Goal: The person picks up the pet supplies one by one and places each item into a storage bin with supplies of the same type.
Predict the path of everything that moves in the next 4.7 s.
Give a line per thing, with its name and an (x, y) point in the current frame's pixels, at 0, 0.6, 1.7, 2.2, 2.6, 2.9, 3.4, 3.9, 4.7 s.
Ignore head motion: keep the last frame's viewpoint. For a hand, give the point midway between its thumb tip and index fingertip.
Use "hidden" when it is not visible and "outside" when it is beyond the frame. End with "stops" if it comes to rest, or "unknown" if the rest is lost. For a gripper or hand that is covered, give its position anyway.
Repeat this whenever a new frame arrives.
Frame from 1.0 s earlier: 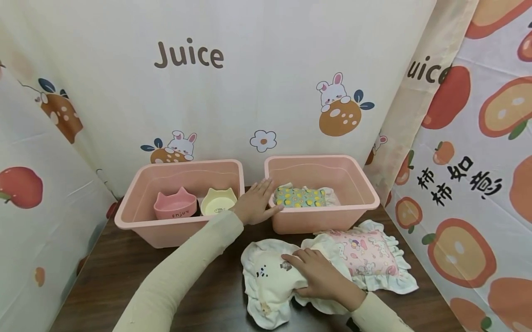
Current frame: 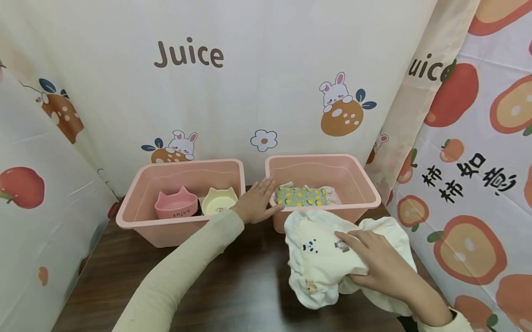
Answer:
cream ruffled pet pillow with bear print: (347, 257) (352, 203) (319, 174) (313, 183) (310, 187) stops
right hand: (344, 256) (351, 206) (316, 175) (306, 186) (304, 193) (305, 193) (300, 190) (298, 192) (308, 180)

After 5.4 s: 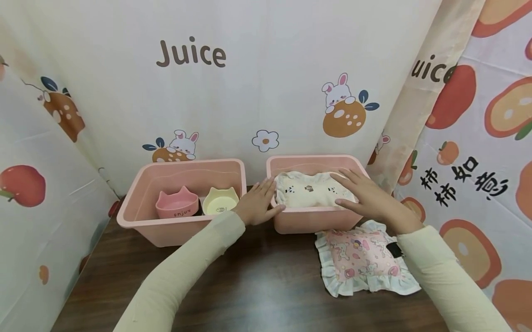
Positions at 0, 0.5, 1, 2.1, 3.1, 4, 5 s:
pink patterned pet pillow with white ruffles: (365, 258) (365, 258) (365, 258) (358, 259) (355, 262) (358, 282) hidden
right hand: (335, 190) (360, 227) (368, 260) (357, 258) (356, 255) (361, 270) (371, 250)

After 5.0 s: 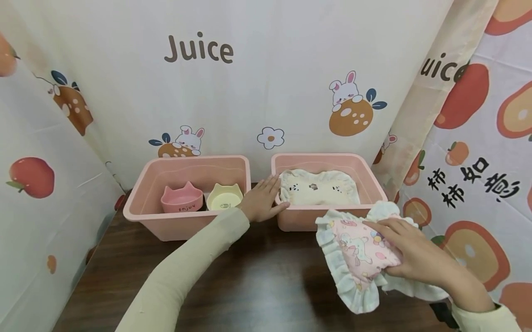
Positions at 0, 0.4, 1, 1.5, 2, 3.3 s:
pink patterned pet pillow with white ruffles: (377, 253) (371, 214) (342, 173) (330, 174) (322, 181) (321, 184)
right hand: (375, 248) (371, 210) (341, 169) (328, 169) (319, 178) (317, 185)

